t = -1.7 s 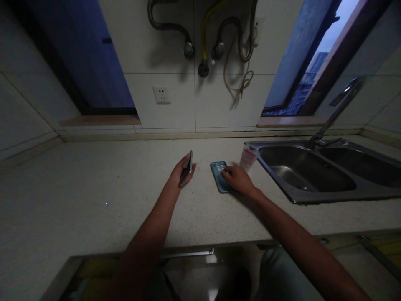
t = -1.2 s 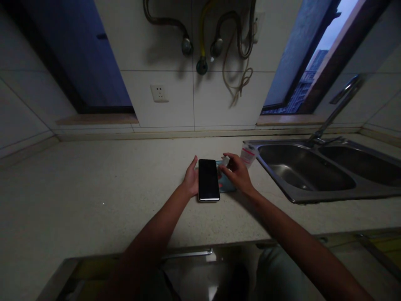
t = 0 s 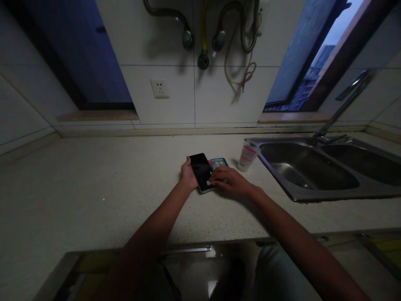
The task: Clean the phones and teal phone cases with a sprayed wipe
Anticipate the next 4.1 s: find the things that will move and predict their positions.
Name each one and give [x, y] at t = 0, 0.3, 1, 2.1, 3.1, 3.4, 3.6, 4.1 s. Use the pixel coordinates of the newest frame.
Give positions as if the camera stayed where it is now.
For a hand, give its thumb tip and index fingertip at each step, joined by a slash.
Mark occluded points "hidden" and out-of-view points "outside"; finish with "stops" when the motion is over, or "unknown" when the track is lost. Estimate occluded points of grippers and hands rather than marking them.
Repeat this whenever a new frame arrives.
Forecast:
white smartphone: [203, 172] [207, 174] [211, 178] [202, 170] [202, 169] [196, 166] [193, 165] [196, 165]
small white wipe: [210, 180] [212, 169] [223, 166] [199, 188] [216, 173] [208, 181] [206, 179] [205, 185]
left hand: [189, 157]/[206, 156] [193, 157]/[209, 157] [198, 155]/[217, 160] [187, 155]/[205, 154] [185, 153]/[201, 150] [179, 151]/[192, 149] [181, 152]/[189, 149] [185, 153]/[193, 149]
right hand: [212, 184]/[209, 185] [214, 171]/[210, 169] [221, 162]/[217, 154] [207, 194]/[194, 191] [213, 168]/[211, 167] [210, 171]/[210, 170] [210, 175]/[210, 170] [206, 183]/[209, 177]

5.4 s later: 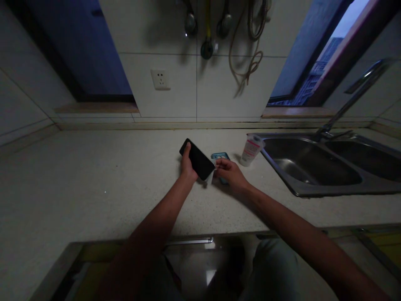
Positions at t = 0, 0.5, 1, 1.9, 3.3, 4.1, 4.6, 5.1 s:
white smartphone: hidden [199, 164] [197, 164] [204, 174] [200, 172] [201, 172] [203, 173] [200, 173]
small white wipe: [210, 177] [207, 177] [203, 179] [220, 157] [209, 165] [218, 156] [212, 156] [203, 173]
right hand: [212, 173]/[212, 167] [207, 181]/[207, 170] [206, 183]/[202, 179] [222, 154]/[219, 150] [212, 171]/[206, 169] [222, 158]/[214, 153] [214, 163]/[206, 157] [208, 177]/[201, 174]

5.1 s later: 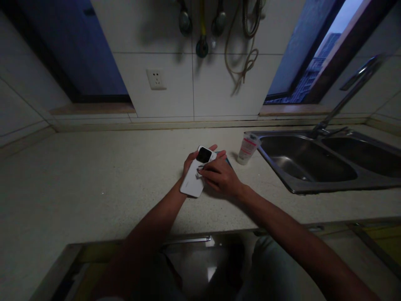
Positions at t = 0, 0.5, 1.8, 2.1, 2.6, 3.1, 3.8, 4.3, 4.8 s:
white smartphone: [197, 172] [197, 174] [196, 169] [192, 166] [197, 161] [206, 167] [208, 165] [205, 167] [203, 167]
small white wipe: [200, 172] [212, 151] [189, 187] [193, 178] [200, 172] [209, 157] [203, 190] [220, 162] [214, 165]
left hand: [199, 150]/[216, 146] [199, 150]/[210, 151] [193, 147]/[209, 145] [184, 146]/[198, 143] [186, 145]/[200, 140] [195, 145]/[213, 146] [194, 147]/[210, 144] [192, 147]/[211, 146] [193, 148]/[210, 147]
right hand: [205, 176]/[198, 174] [216, 162]/[208, 155] [195, 203]/[188, 204] [199, 191]/[193, 189] [207, 183]/[199, 183] [213, 163]/[210, 157] [206, 197]/[206, 201] [224, 153]/[222, 152] [216, 164]/[212, 163]

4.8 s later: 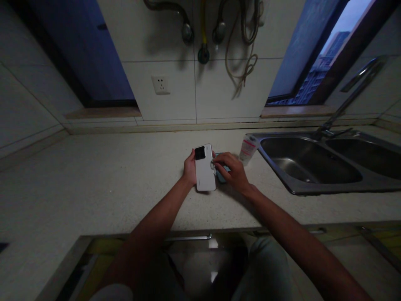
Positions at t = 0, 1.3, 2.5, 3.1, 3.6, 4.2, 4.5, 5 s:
teal phone case: [222, 170] [222, 170] [222, 170] [222, 170] [221, 168] [219, 171] [214, 170] [208, 168]
small white wipe: [214, 166] [230, 176] [237, 177] [236, 179] [233, 181] [230, 184] [228, 185] [226, 188]
left hand: [195, 149]/[210, 148] [187, 147]/[200, 142] [188, 146]/[202, 147] [192, 141]/[199, 152] [203, 155]/[199, 156] [199, 159]/[198, 156] [195, 156]/[194, 155] [196, 154]/[196, 153]
right hand: [216, 164]/[212, 163] [227, 162]/[223, 161] [229, 157]/[230, 158] [226, 158]/[228, 161] [230, 164]/[233, 162] [223, 164]/[222, 162] [219, 167]/[217, 161] [214, 167]/[215, 160]

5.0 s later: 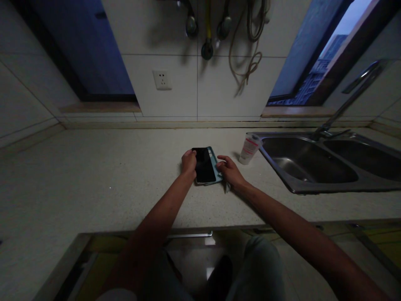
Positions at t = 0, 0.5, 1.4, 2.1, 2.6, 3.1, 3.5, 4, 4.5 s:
white smartphone: [203, 165] [204, 166] [208, 165] [207, 154] [202, 166] [201, 168] stops
teal phone case: [211, 166] [205, 167] [208, 165] [207, 154] [202, 167] [201, 169] stops
small white wipe: [227, 186] [230, 189] [233, 189] [234, 187] [229, 170] [233, 167] [236, 165] stops
left hand: [197, 151]/[197, 151] [199, 152]/[200, 149] [202, 150]/[200, 151] [195, 145]/[192, 147] [199, 151]/[198, 153] [197, 154]/[194, 160] [195, 157]/[190, 160] [186, 154]/[184, 160] [190, 154]/[187, 161]
right hand: [216, 165]/[217, 158] [211, 171]/[207, 162] [208, 172]/[208, 161] [209, 172]/[213, 170] [226, 156]/[225, 157] [216, 168]/[213, 170] [209, 172]/[208, 175] [212, 165]/[216, 175] [212, 168]/[216, 177]

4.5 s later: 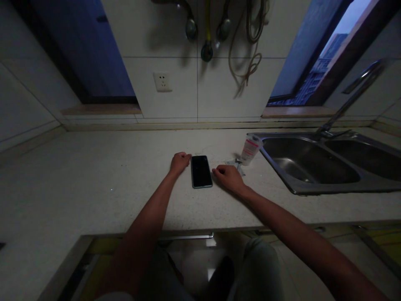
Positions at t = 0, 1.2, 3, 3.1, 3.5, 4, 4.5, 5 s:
white smartphone: [201, 171] [201, 168] [205, 162] [204, 161] [204, 158] [206, 156] [204, 153] [199, 164]
teal phone case: [201, 172] [201, 169] [207, 162] [205, 161] [205, 158] [206, 156] [205, 153] [200, 165]
left hand: [191, 155]/[188, 162] [201, 164]/[194, 164] [201, 156]/[196, 158] [199, 157]/[194, 159] [212, 154]/[199, 148] [220, 165]/[200, 146] [219, 163]/[194, 143] [209, 159]/[193, 147]
right hand: [213, 169]/[217, 178] [207, 177]/[210, 179] [215, 180]/[210, 168] unknown

